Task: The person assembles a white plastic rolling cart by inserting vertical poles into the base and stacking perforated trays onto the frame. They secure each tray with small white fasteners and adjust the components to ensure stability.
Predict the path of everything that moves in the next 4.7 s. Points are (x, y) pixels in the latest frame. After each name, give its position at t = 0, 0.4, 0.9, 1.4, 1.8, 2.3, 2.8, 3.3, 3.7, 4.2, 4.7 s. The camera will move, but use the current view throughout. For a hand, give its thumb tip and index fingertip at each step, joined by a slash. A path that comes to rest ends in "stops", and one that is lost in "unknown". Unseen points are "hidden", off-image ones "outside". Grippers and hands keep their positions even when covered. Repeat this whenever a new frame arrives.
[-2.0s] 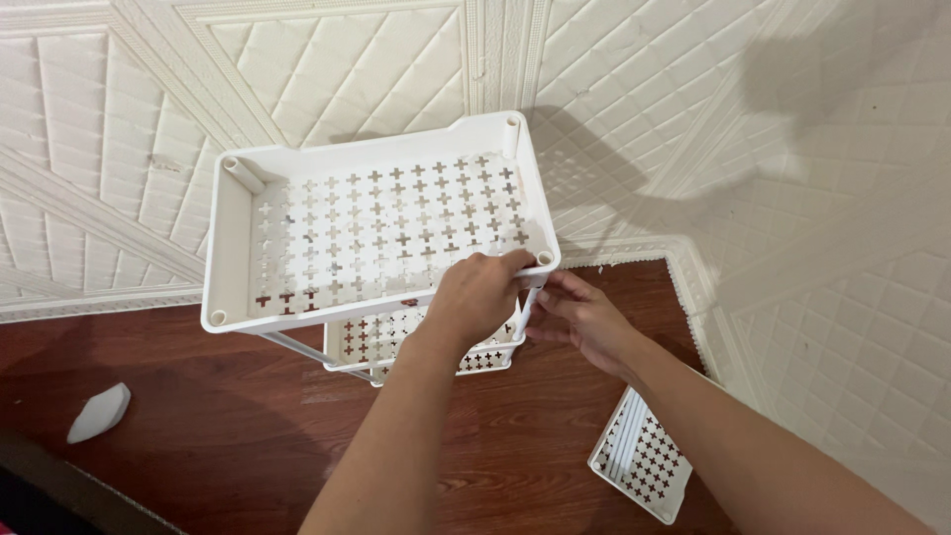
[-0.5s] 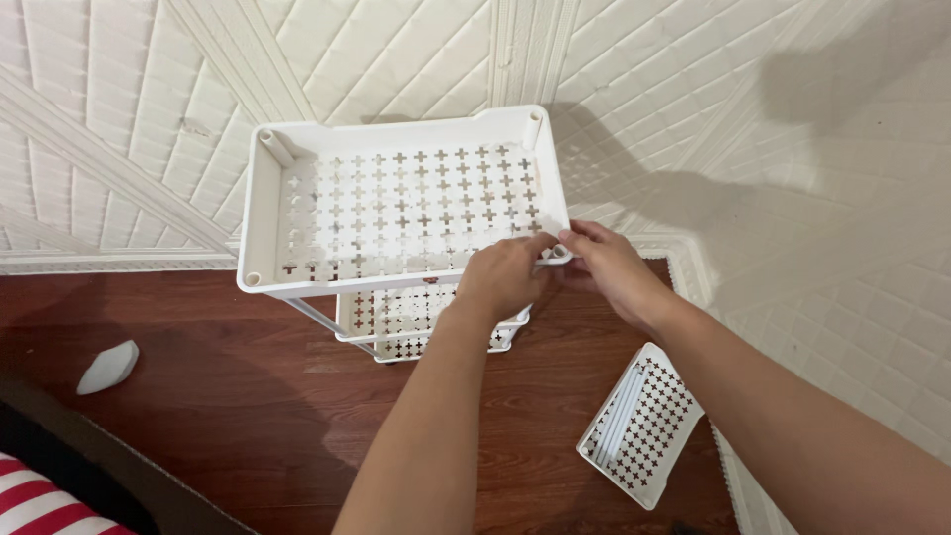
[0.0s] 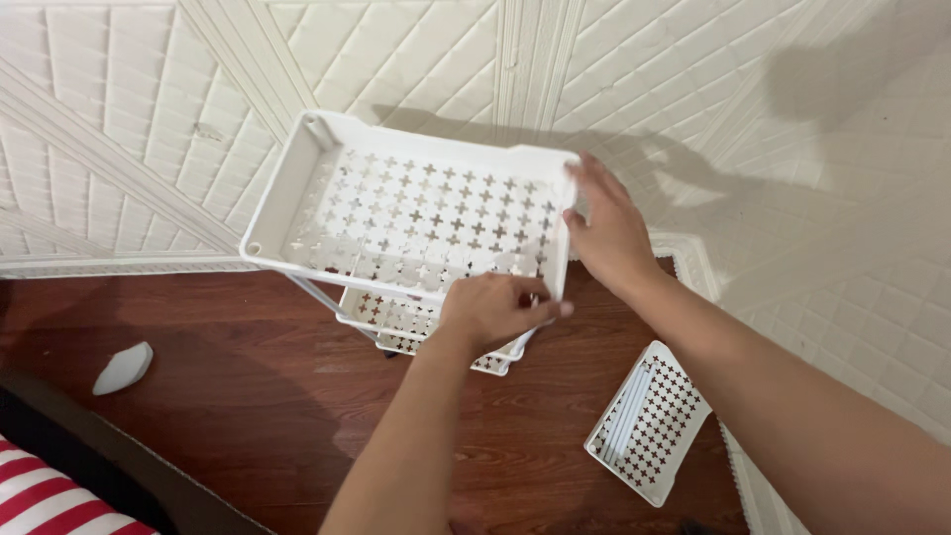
white plastic rolling cart: (416, 223) (407, 230) (399, 249) (402, 244) (423, 229) (436, 246) (424, 252) (416, 266) (417, 265) (418, 270) (424, 260)
left hand: (570, 311)/(542, 314) (534, 307)/(516, 284) (534, 280)/(524, 299) (543, 279)/(537, 283) (544, 295)/(551, 287) (473, 377)/(467, 367) (520, 264)/(540, 227) (531, 273)/(532, 267) (589, 265)/(578, 263) (588, 267)/(579, 262) (607, 254)/(594, 215)
right hand: (568, 214)/(572, 169) (556, 238)/(538, 233) (534, 322)/(525, 306) (534, 315)/(524, 303) (523, 255)/(516, 240) (551, 249)/(548, 244) (575, 254)/(586, 226) (577, 257)/(586, 218) (576, 278)/(575, 269) (596, 256)/(579, 256) (619, 233)/(602, 251)

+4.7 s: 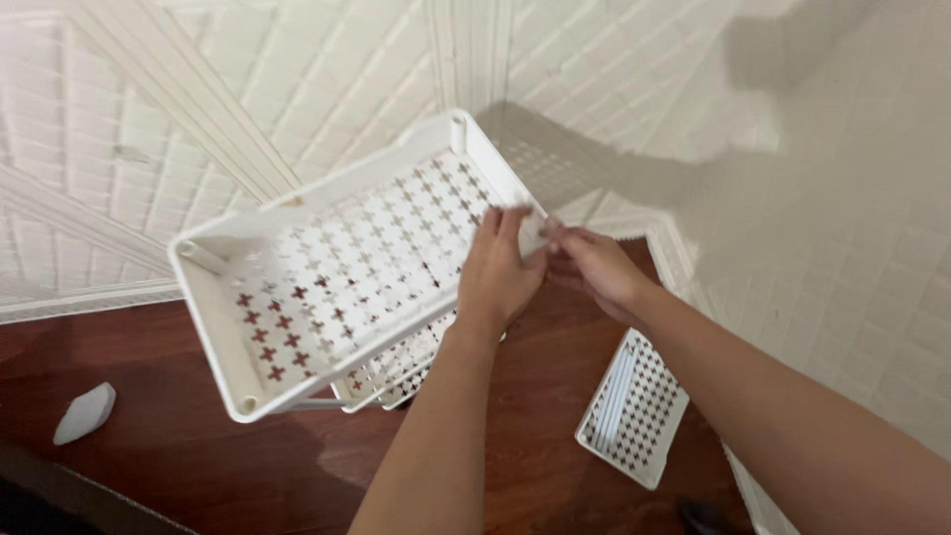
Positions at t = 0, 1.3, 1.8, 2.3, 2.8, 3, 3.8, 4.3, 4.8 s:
white plastic rolling cart: (357, 270) (334, 311) (334, 311) (334, 311) (334, 311) (334, 311) (367, 317) (355, 314) (357, 302)
white tube pole: hidden (607, 383) (642, 358) (611, 169) (505, 151) (548, 162) (587, 171) (575, 158) (592, 168)
left hand: (545, 247)/(527, 207) (602, 430)/(585, 415) (620, 406)/(623, 406) (585, 298)/(582, 283) (477, 297)/(470, 281) (510, 290)/(506, 271) (538, 294)/(530, 280) (535, 288)/(528, 269) (528, 287)/(524, 268)
right hand: (557, 224)/(544, 243) (605, 422)/(608, 414) (631, 396)/(623, 392) (590, 271)/(587, 252) (457, 279)/(467, 253) (496, 267)/(498, 253) (528, 262)/(533, 257) stops

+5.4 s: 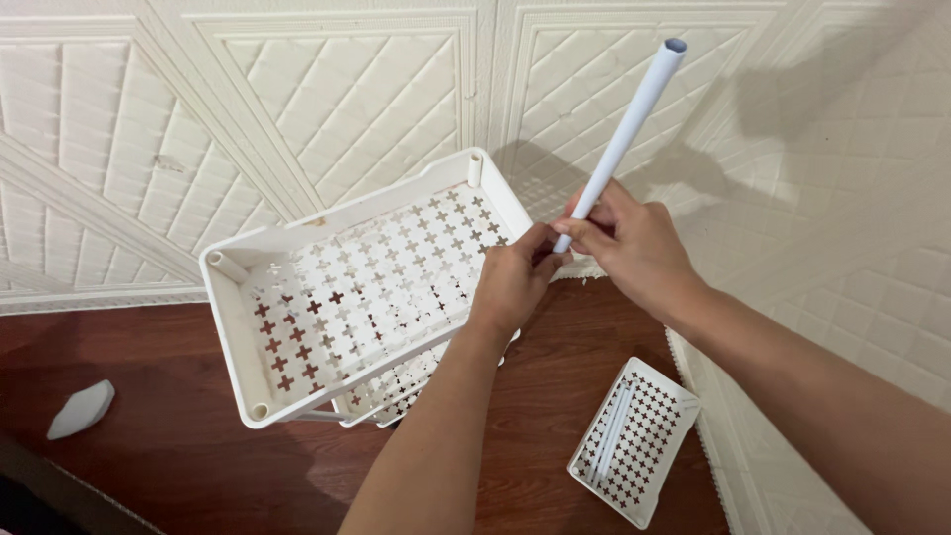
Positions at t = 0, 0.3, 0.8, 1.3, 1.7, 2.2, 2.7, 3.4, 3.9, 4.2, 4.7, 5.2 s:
white plastic rolling cart: (371, 288) (365, 280) (408, 352) (408, 352) (408, 352) (408, 352) (408, 352) (408, 352) (517, 254) (512, 258) (510, 228) (533, 221)
white tube pole: (618, 146) (613, 132) (647, 261) stops
white tube pole: hidden hidden hidden (632, 416) (628, 420) (671, 410) (713, 323) (471, 317) (249, 419) (268, 440) (246, 363) (232, 273)
left hand: (564, 260)/(556, 242) (566, 245)/(559, 233) (640, 380)/(640, 366) (612, 469)/(605, 459) (619, 473)/(603, 457) (648, 468)/(645, 464) (648, 392)/(649, 387) (492, 389)/(495, 377) (388, 421)/(385, 405) (386, 415)/(377, 405) (359, 351)/(351, 344) (354, 287)/(342, 281)
right hand: (561, 227)/(568, 218) (562, 210)/(564, 203) (679, 350)/(675, 344) (632, 463)/(626, 457) (626, 472)/(619, 466) (655, 465)/(655, 455) (652, 388)/(657, 371) (491, 371)/(501, 354) (358, 424)/(366, 395) (357, 421)/(363, 393) (341, 357)/(344, 333) (324, 271)/(343, 264)

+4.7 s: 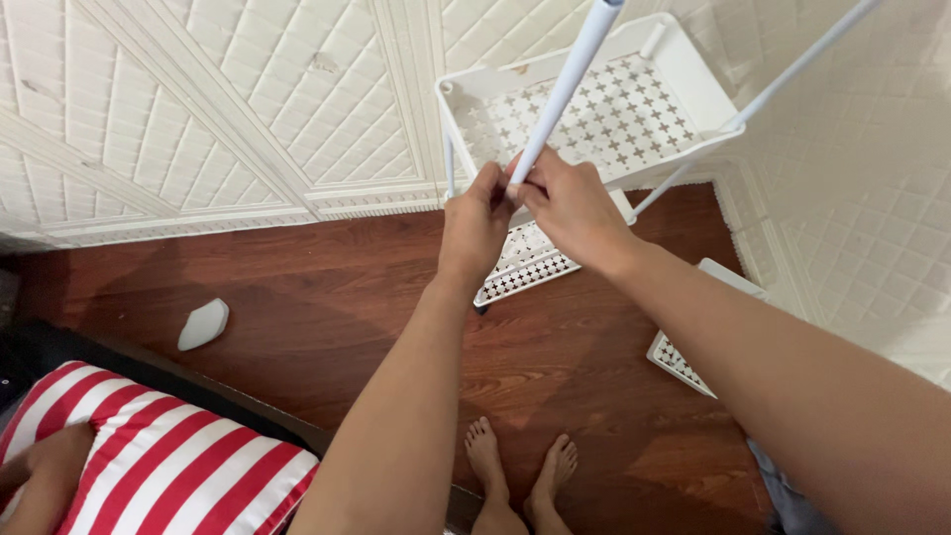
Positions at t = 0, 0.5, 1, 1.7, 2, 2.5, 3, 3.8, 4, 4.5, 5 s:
white plastic rolling cart: (594, 126) (624, 112) (632, 114) (620, 101) (532, 124) stops
white tube pole: (562, 92) (513, 50) (503, 27) (486, 29) (407, 16) stops
white tube pole: hidden hidden hidden hidden hidden hidden (688, 306) (734, 275) (810, 160) outside outside
left hand: (515, 196)/(508, 190) (504, 140)/(491, 136) (496, 134)/(482, 128) (502, 130)/(475, 103) (580, 182)/(547, 185) (723, 272)/(719, 265) (682, 353)/(677, 344) (722, 325)/(729, 323) (784, 242)/(794, 233) outside outside
right hand: (515, 188)/(512, 171) (492, 112)/(502, 112) (483, 105)/(490, 102) (519, 110)/(519, 108) (590, 141)/(576, 145) (745, 253)/(731, 249) (697, 341)/(688, 339) (726, 315)/(720, 312) (790, 225)/(786, 219) outside outside

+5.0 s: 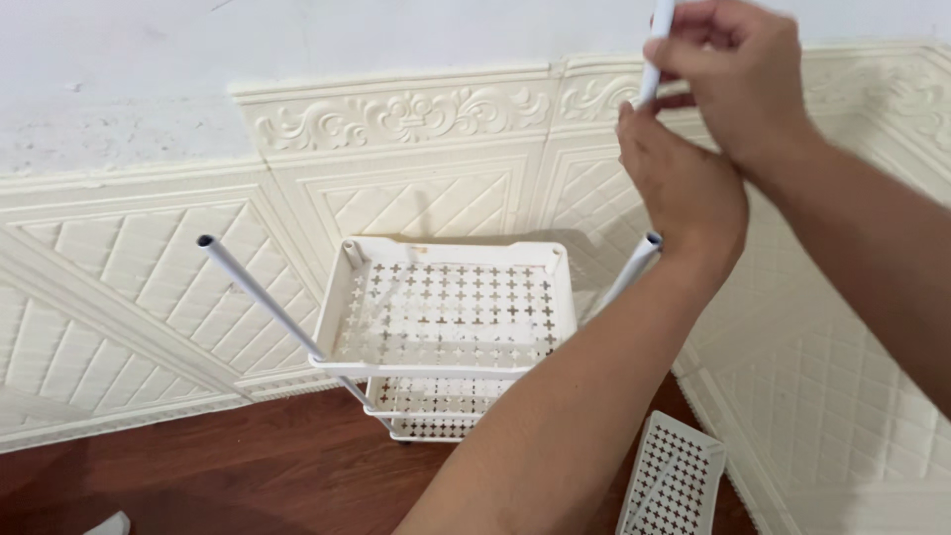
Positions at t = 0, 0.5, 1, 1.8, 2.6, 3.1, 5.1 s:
white plastic rolling cart: (446, 312) (446, 312) (477, 336) (499, 345) (510, 346) (515, 348) (398, 284)
white tube pole: (657, 45) (526, 37) (406, 147) (392, 156) (383, 145) (379, 145) (279, 186)
left hand: (698, 145)/(638, 101) (530, 107)/(516, 85) (377, 239)/(379, 229) (378, 249)/(379, 226) (382, 231)/(381, 226) (397, 229)/(363, 216) outside
right hand: (657, 46)/(658, 38) (521, 50)/(526, 31) (375, 209)/(379, 202) (369, 206)/(372, 199) (367, 209)/(368, 203) (376, 216)/(380, 200) outside

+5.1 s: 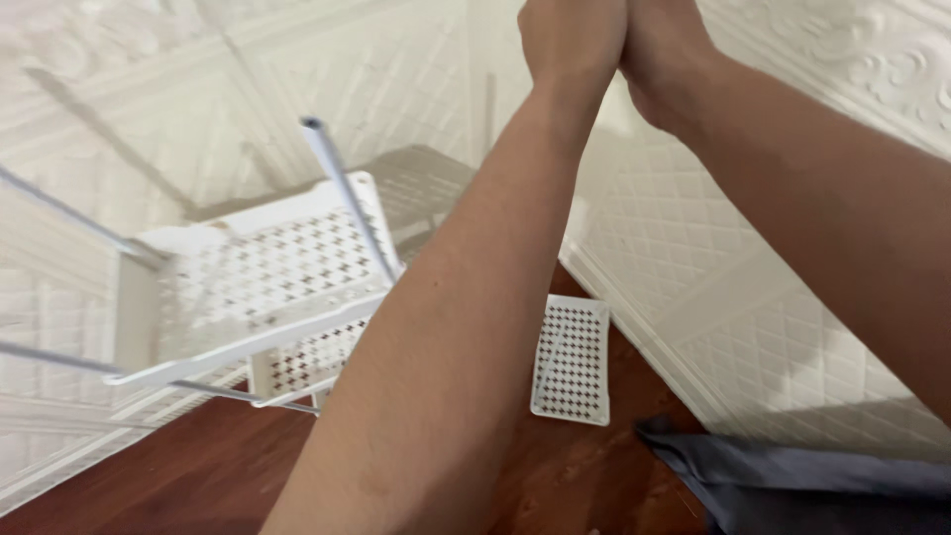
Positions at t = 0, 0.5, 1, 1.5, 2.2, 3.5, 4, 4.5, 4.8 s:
white plastic rolling cart: (253, 282) (253, 282) (253, 282) (253, 282) (253, 282) (288, 334) (301, 342) (311, 344) (306, 338)
white tube pole: (551, 357) (551, 357) (551, 357) (554, 358) (608, 207) (345, 86) (342, 85) (358, 94) (360, 102)
left hand: outside/(609, 15) (602, 253)/(583, 248) (557, 359)/(545, 356) (547, 403)/(537, 391) (572, 286)/(570, 262) (355, 173)/(350, 160) (354, 176)/(346, 168) (358, 181)/(350, 173) (359, 183)/(352, 176)
right hand: outside/(595, 21) (664, 244)/(665, 236) (600, 343)/(599, 343) (579, 367)/(578, 369) (579, 247)/(578, 241) (337, 147)/(336, 143) (327, 149)/(328, 146) (336, 158)/(337, 155) (338, 160)/(338, 154)

